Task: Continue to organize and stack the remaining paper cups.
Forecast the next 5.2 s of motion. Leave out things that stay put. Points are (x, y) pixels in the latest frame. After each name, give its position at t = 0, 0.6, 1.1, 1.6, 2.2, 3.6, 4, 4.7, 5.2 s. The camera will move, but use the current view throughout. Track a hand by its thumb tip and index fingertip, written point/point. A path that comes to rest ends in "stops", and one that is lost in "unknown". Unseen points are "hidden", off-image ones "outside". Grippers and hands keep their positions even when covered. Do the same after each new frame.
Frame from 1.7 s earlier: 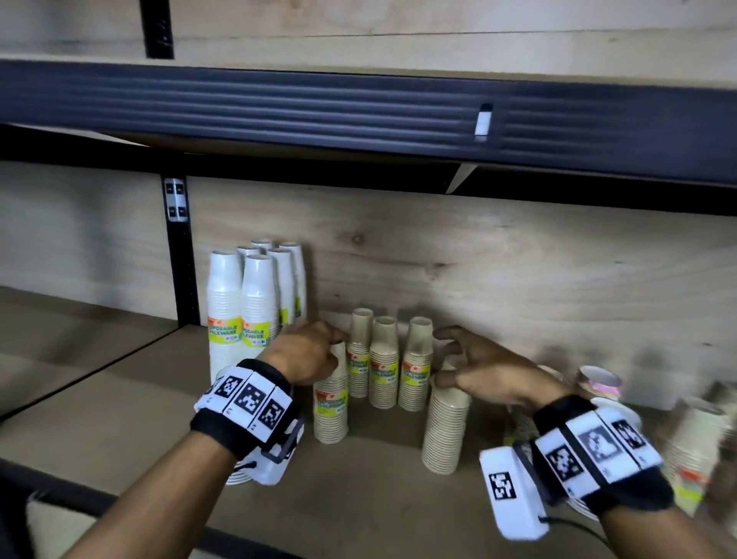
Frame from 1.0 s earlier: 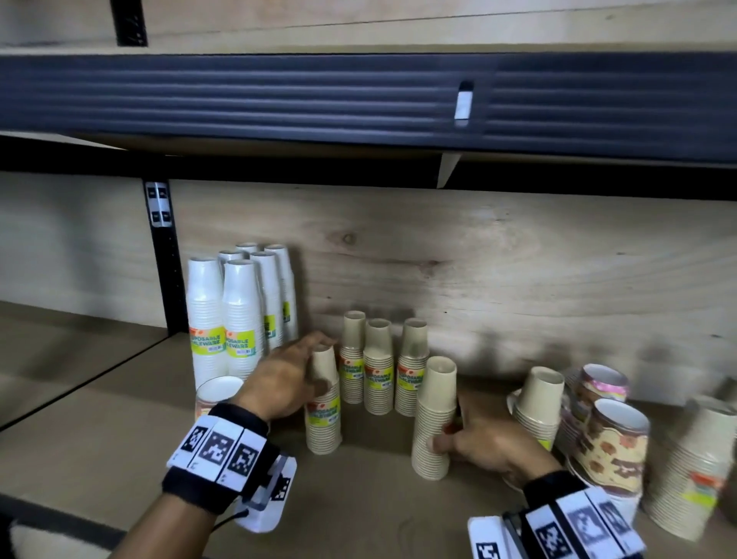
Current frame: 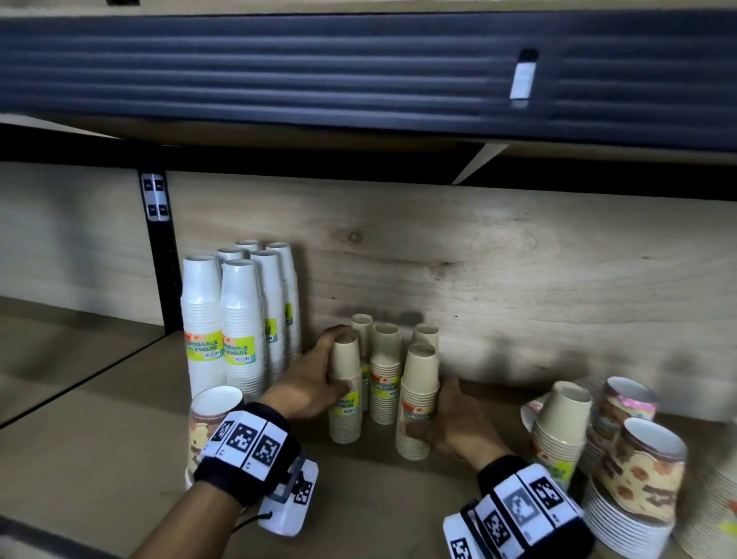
stack of tan paper cups: (344, 390) (344, 390) (344, 393) (353, 368) (353, 368) (353, 368) (353, 368) (346, 390) (349, 383)
stack of tan paper cups: (560, 436) (560, 436) (560, 436) (560, 436) (559, 459) (383, 401) (383, 400) (381, 390) (381, 390)
stack of tan paper cups: (714, 501) (714, 501) (714, 501) (714, 501) outside (455, 443) (443, 440) (402, 435) (344, 416)
left hand: (350, 385)/(353, 328) (347, 402)/(351, 326) (346, 402)/(322, 316) (419, 412)/(394, 364) (610, 432)/(568, 366) (398, 374)/(394, 335) (397, 369)/(391, 329) (336, 377)/(339, 322) (353, 370)/(339, 345)
right hand: (404, 428)/(433, 391) (402, 442)/(422, 401) (395, 451)/(420, 440) (478, 442)/(492, 432) (732, 452)/outside (446, 410)/(465, 362) (428, 410)/(447, 373) (394, 465)/(414, 430) (337, 440)/(366, 402)

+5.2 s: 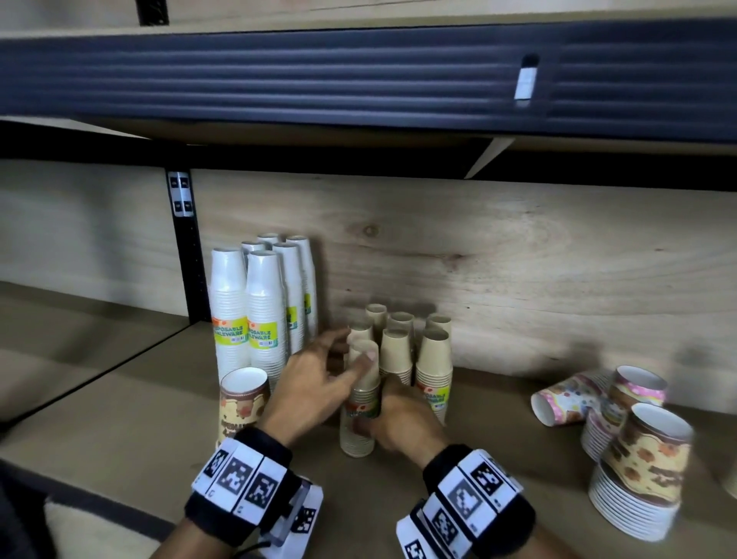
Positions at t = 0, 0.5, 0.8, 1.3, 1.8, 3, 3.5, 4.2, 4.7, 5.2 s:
stack of tan paper cups: (360, 398) (343, 394) (370, 411) stops
stack of tan paper cups: outside outside outside outside outside outside (548, 415) (399, 403) stops
stack of tan paper cups: outside outside outside outside outside outside (598, 453) (432, 413) stops
left hand: (369, 354)/(356, 332) (344, 361)/(343, 335) (414, 350)/(405, 316) outside outside outside (557, 366)/(523, 292) (402, 382)/(400, 332) (400, 385)/(396, 334) (405, 381)/(398, 337)
right hand: (354, 420)/(381, 387) (387, 441)/(408, 419) (512, 422)/(528, 411) outside outside outside (568, 409)/(585, 333) (417, 390)/(446, 358) (411, 392)/(442, 365) (413, 409)/(439, 379)

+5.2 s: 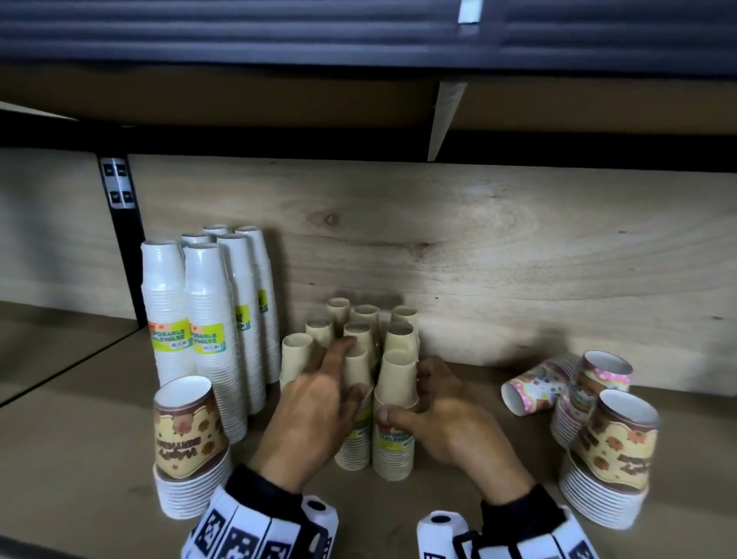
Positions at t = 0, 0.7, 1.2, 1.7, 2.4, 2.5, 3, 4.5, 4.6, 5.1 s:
stack of tan paper cups: (296, 360) (296, 360) (305, 394) (309, 395) (307, 397) (306, 398) (296, 409) stops
stack of tan paper cups: outside outside outside outside outside outside outside (651, 460) (573, 456) (310, 436)
left hand: (367, 380)/(359, 333) (365, 383)/(361, 328) (317, 382)/(297, 355) (310, 407)/(297, 366) (309, 400)/(290, 357) (308, 393)/(284, 355) (432, 411)/(412, 397) (718, 531)/(639, 429) (627, 513)/(564, 426) (342, 469)/(308, 418)
right hand: (377, 410)/(405, 375) (380, 408)/(404, 371) (383, 417)/(408, 384) (377, 413)/(406, 381) (379, 414)/(408, 381) (382, 412)/(415, 384) (493, 425)/(515, 410) outside/(729, 367) (674, 381)/(663, 380) (420, 480)/(430, 436)

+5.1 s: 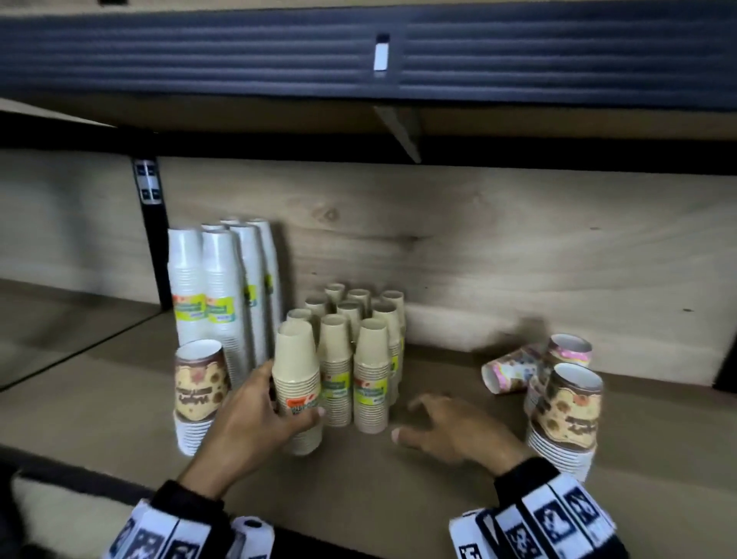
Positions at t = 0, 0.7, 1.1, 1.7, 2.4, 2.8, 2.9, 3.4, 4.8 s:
stack of tan paper cups: (297, 387) (324, 395) (321, 393) stops
stack of brown patterned cups: (200, 394) (200, 394) (200, 394) (200, 394) (200, 394) (217, 397) (218, 398) (249, 411) (457, 367)
stack of brown patterned cups: (567, 420) (567, 420) (567, 420) (567, 420) (567, 420) (567, 420) (567, 420) (567, 420) (503, 371)
left hand: (323, 417)/(298, 376) (344, 423)/(317, 365) (333, 421)/(314, 367) (340, 423)/(313, 365) (327, 417)/(298, 351) (239, 362)/(221, 325) (230, 372)/(211, 334) (264, 416)/(244, 340) (481, 344)/(466, 312)
right hand: (390, 431)/(406, 402) (377, 387)/(397, 367) (362, 348)/(372, 304) (360, 351)/(362, 324) (362, 353)/(363, 325) (363, 350)/(364, 323) (362, 350)/(363, 321) (458, 347)/(467, 317) (501, 334)/(495, 321)

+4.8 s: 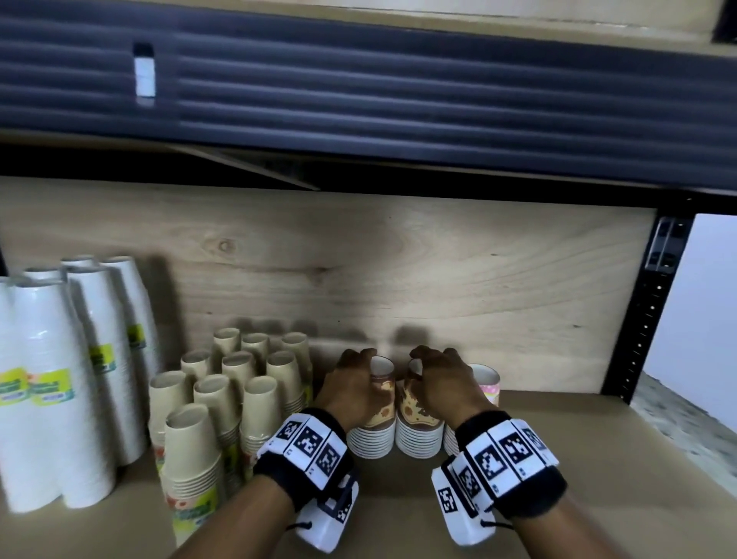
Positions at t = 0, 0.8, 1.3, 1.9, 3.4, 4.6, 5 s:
stack of brown patterned cups: (373, 409) (377, 414) (378, 416) (378, 415) (376, 375) stops
stack of brown patterned cups: (419, 409) (435, 404) stops
stack of pink patterned cups: (483, 390) (475, 415) (550, 412) (565, 397) (565, 397) (564, 431) (473, 446)
stack of pink patterned cups: (440, 393) (440, 393) (440, 393) (451, 390) (470, 380) (380, 421) (381, 437)
left hand: (393, 387)/(378, 349) (396, 394)/(394, 349) (395, 397)/(393, 348) (395, 396)/(393, 347) (467, 367)/(433, 358) (399, 411)/(374, 371) (404, 433)/(377, 386)
right hand: (413, 374)/(408, 357) (468, 396)/(473, 363) (538, 394)/(552, 366) (476, 398)/(471, 361) (485, 405)/(508, 383) (549, 412)/(560, 373) (469, 436)/(477, 390)

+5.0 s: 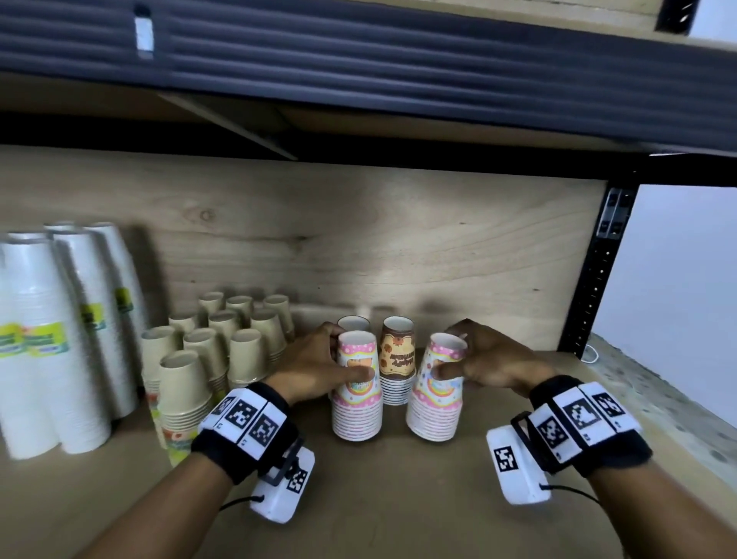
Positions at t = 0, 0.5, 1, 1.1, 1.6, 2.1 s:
stack of pink patterned cups: (438, 387) (403, 391) stops
left hand: (376, 375)/(354, 340) (368, 384)/(355, 341) (371, 407)/(337, 321) (371, 412)/(345, 319) (369, 405)/(355, 321) (367, 356)/(347, 305)
right hand: (433, 377)/(443, 341) (402, 390)/(399, 349) (402, 399)/(406, 309) (400, 402)/(393, 316) (399, 401)/(385, 324) (375, 352)/(387, 289)

